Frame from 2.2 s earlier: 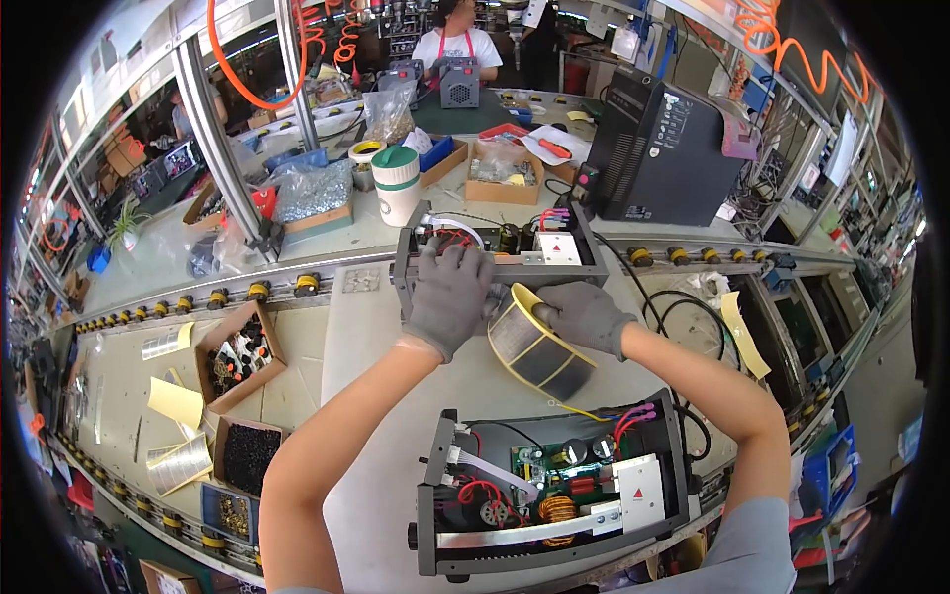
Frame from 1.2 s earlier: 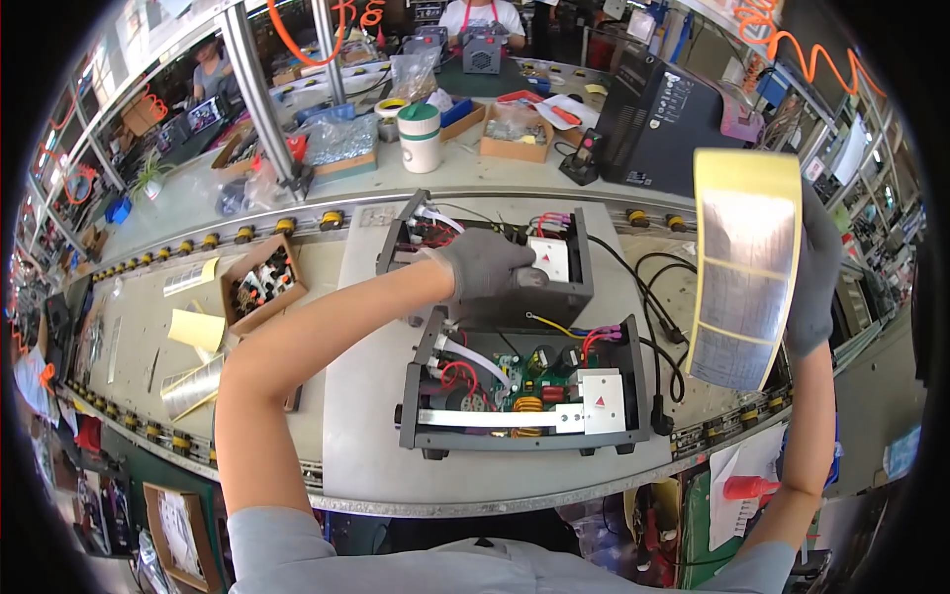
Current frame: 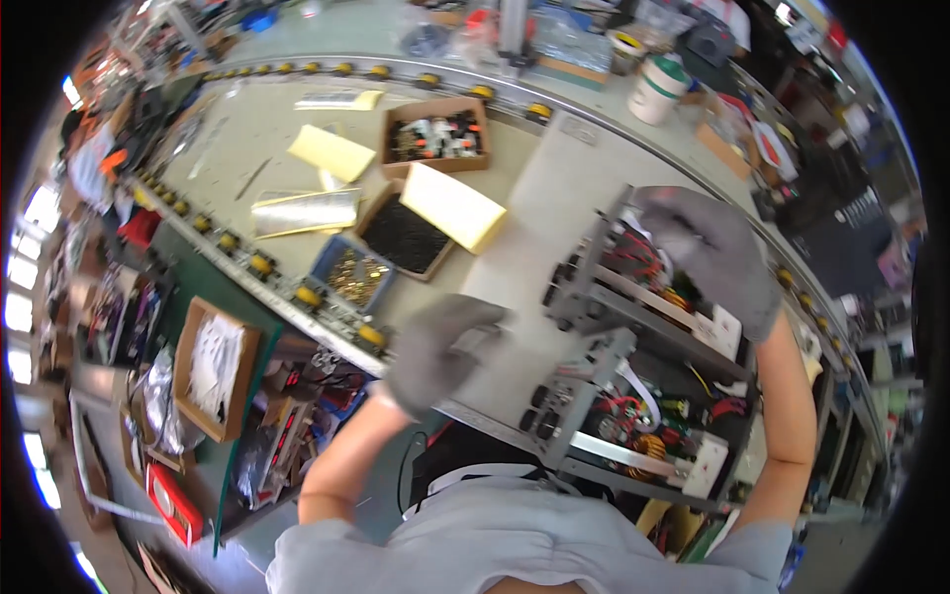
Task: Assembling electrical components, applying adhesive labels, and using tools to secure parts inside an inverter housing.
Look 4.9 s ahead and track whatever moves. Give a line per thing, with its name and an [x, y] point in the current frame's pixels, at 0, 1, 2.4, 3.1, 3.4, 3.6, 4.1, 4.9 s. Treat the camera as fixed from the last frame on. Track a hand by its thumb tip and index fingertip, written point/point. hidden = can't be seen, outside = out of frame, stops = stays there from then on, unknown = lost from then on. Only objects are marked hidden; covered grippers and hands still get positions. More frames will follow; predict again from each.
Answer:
left hand: [498, 342]/[504, 319] [670, 270]/[672, 264] [642, 260]/[642, 268] [645, 379]/[664, 376] [626, 373]/[633, 369] [641, 381]/[645, 375] [630, 399]/[636, 396] [659, 402]/[659, 387]
right hand: [663, 228]/[648, 202] [705, 311]/[685, 301] [768, 353]/[755, 345] [681, 452]/[670, 438] [669, 455]/[665, 443] [669, 453]/[667, 444] [672, 434]/[671, 416] outside

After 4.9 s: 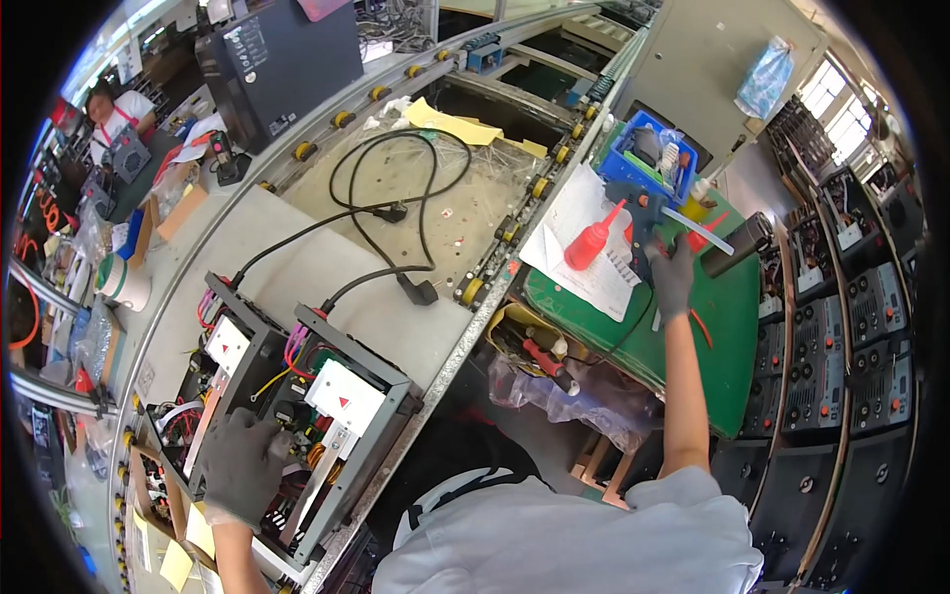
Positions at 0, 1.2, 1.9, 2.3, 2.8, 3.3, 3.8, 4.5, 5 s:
blue hot glue gun: [646, 217] [195, 302] [193, 347] [186, 358] [279, 384] [305, 414] [320, 418] [737, 214] [661, 218]
left hand: [281, 443]/[275, 433] [196, 485]/[176, 473] [224, 466]/[198, 447] [223, 466]/[197, 447] [208, 461]/[193, 443] [206, 468]/[194, 450] [205, 465]/[192, 449] [199, 473]/[190, 458] [197, 481]/[190, 467]
right hand: [657, 243]/[676, 236] [213, 328]/[225, 297] [206, 369]/[209, 339] [199, 378]/[208, 346] [313, 432]/[282, 375] [336, 445]/[306, 402] [354, 446]/[323, 407] [732, 242]/[731, 217] [647, 236]/[650, 228]

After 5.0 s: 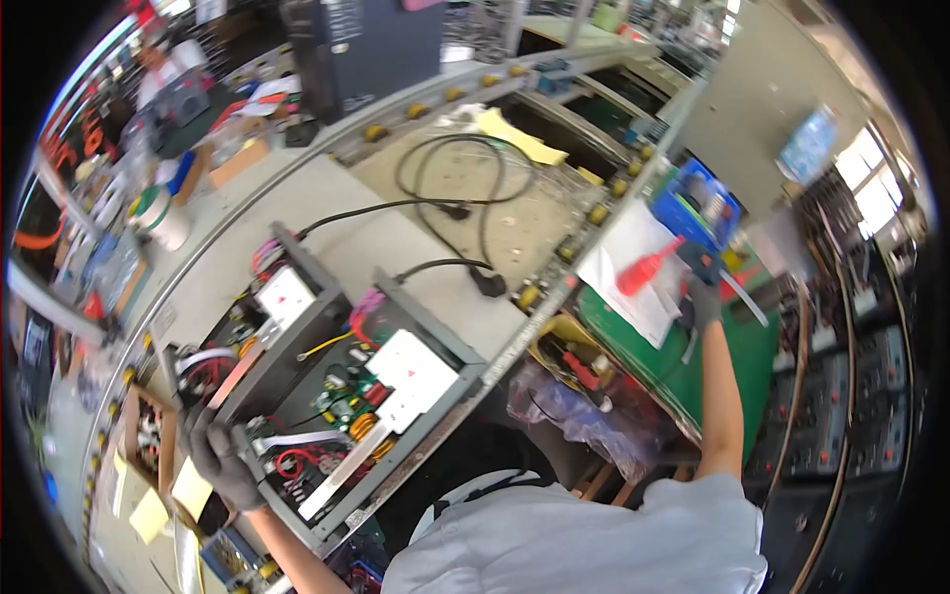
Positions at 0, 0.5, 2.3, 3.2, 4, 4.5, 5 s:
blue hot glue gun: [704, 264] [698, 291] hidden hidden hidden hidden [689, 289]
red pneumatic screwdriver: hidden hidden [328, 63] [506, 138] [561, 145] [530, 139] [509, 172]
left hand: [213, 427]/[207, 412] [252, 411]/[224, 397] [232, 547]/[229, 542] [193, 553]/[187, 541] [179, 521]/[182, 509] [190, 522]/[190, 509] [330, 298]/[358, 314]
right hand: [689, 279]/[692, 273] [710, 279]/[715, 270] [325, 61]/[312, 38] [525, 149]/[478, 100] [566, 135]/[526, 108] [573, 152]/[488, 106] [561, 150]/[518, 89]

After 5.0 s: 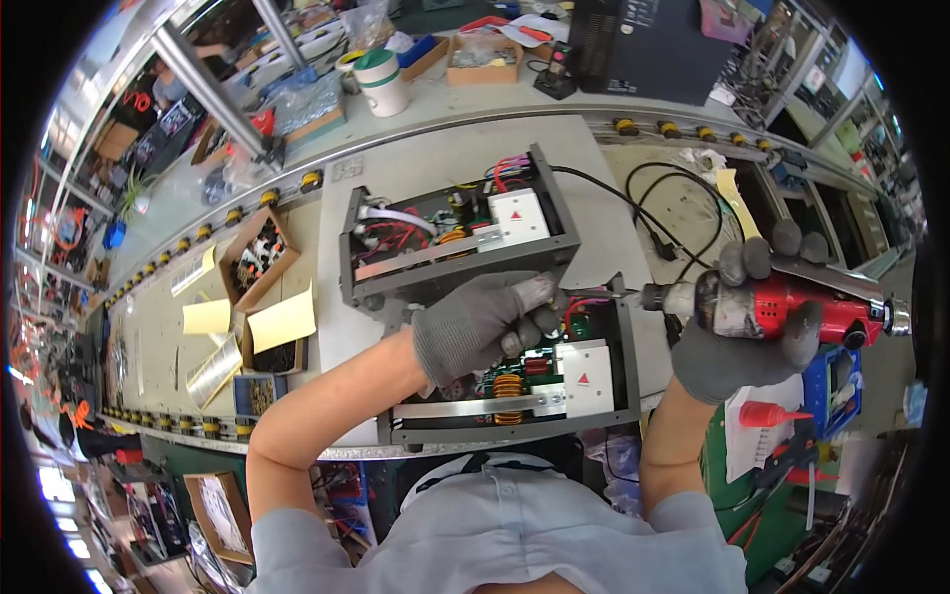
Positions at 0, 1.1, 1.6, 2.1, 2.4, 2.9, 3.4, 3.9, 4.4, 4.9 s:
red pneumatic screwdriver: [772, 306] [737, 169] [688, 109] [669, 107] [670, 115] [656, 129] [654, 133] [642, 128] [636, 132] [620, 127]
left hand: [550, 282]/[562, 309] [515, 230]/[509, 239] [493, 215]/[481, 225] [483, 205]/[465, 211] [508, 177]/[502, 187] [503, 205]/[500, 211] [527, 198]/[529, 205] [527, 203]/[522, 209] [529, 209]/[529, 209] [532, 210]/[532, 212]
right hand: [817, 327]/[816, 239] [785, 173]/[765, 116] [733, 93]/[711, 54] [693, 95]/[678, 58] [685, 105]/[671, 70] [654, 125]/[645, 91] [638, 130]/[630, 98] [617, 127]/[613, 101] [589, 141]/[599, 105] [571, 141]/[579, 103]

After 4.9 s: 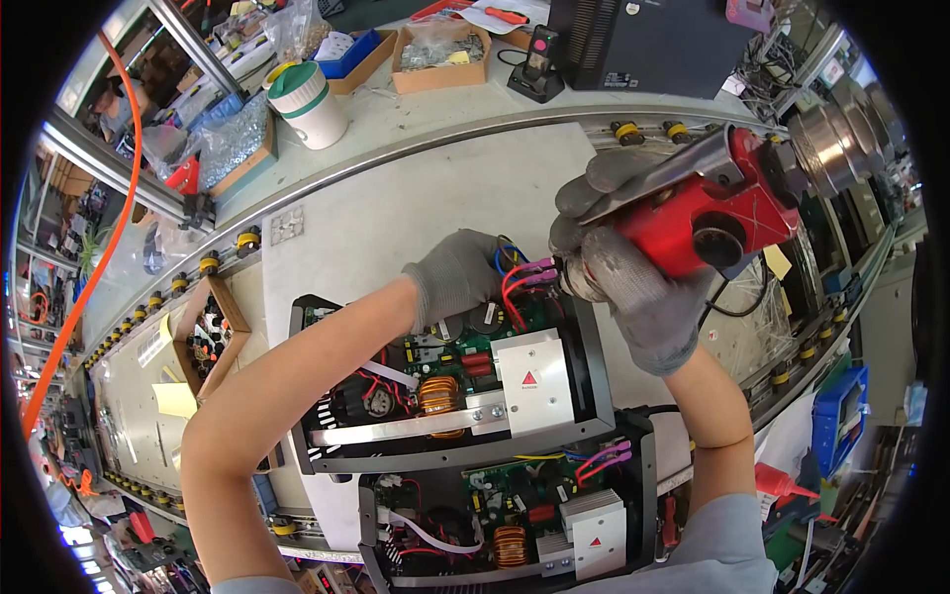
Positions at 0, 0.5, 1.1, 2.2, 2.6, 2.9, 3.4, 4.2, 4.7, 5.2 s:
red pneumatic screwdriver: [680, 223] [663, 202] [635, 188] [645, 231] [636, 213] [633, 232] [634, 227] [580, 213] [650, 183] [774, 232]
left hand: [518, 285]/[518, 283] [528, 282]/[521, 287] [511, 284]/[508, 290] [503, 281]/[481, 286] [509, 283]/[487, 283] [504, 284]/[483, 285] [504, 288]/[483, 281] [501, 284]/[490, 286] [496, 288]/[475, 289] [497, 243]/[509, 264]
right hand: [591, 243]/[606, 166] [559, 223]/[583, 143] [536, 227]/[550, 144] [558, 247]/[555, 176] [545, 228]/[548, 167] [558, 240]/[548, 181] [548, 243]/[549, 186] [511, 245]/[514, 189] [520, 203]/[553, 117] [819, 204]/[782, 114]

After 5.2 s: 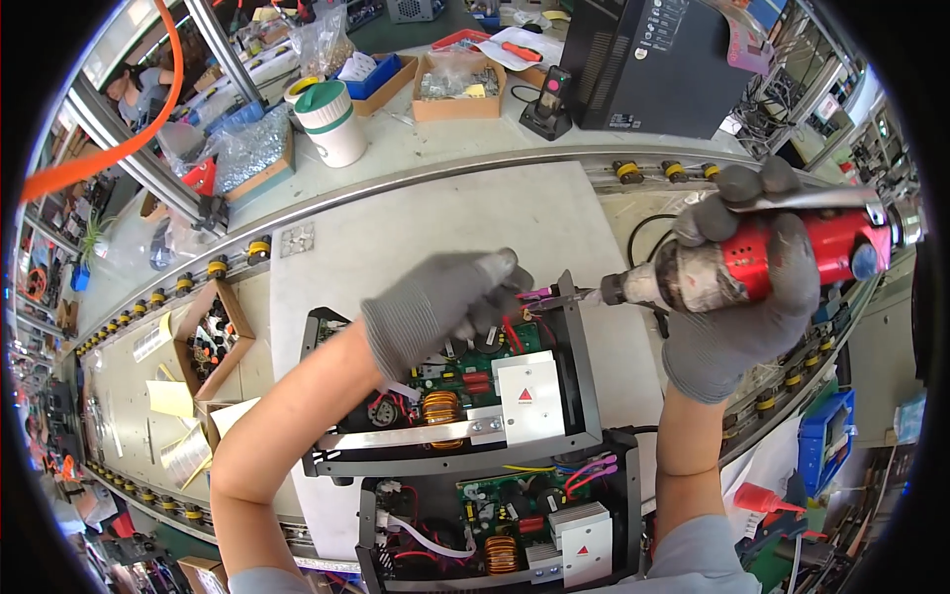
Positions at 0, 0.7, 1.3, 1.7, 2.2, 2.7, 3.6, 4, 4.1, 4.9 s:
red pneumatic screwdriver: [750, 264] [782, 330] [776, 346] [767, 325] [730, 330] [727, 341] [719, 327] [687, 284] [677, 278] [654, 254]
left hand: [515, 270]/[521, 290] [517, 296]/[540, 302] [512, 290]/[519, 322] [504, 273]/[497, 283] [480, 301]/[474, 281] [489, 291]/[501, 309] [489, 308]/[492, 316] [506, 314]/[510, 311] [511, 318]/[516, 313] [512, 318]/[519, 315]
right hand: [786, 241]/[762, 168] [825, 330]/[821, 251] [809, 346]/[812, 267] [797, 320]/[801, 228] [735, 317]/[741, 243] [732, 327]/[736, 250] [701, 307]/[701, 238] [618, 273]/[650, 204] [596, 276]/[617, 210] [580, 258]/[609, 188]

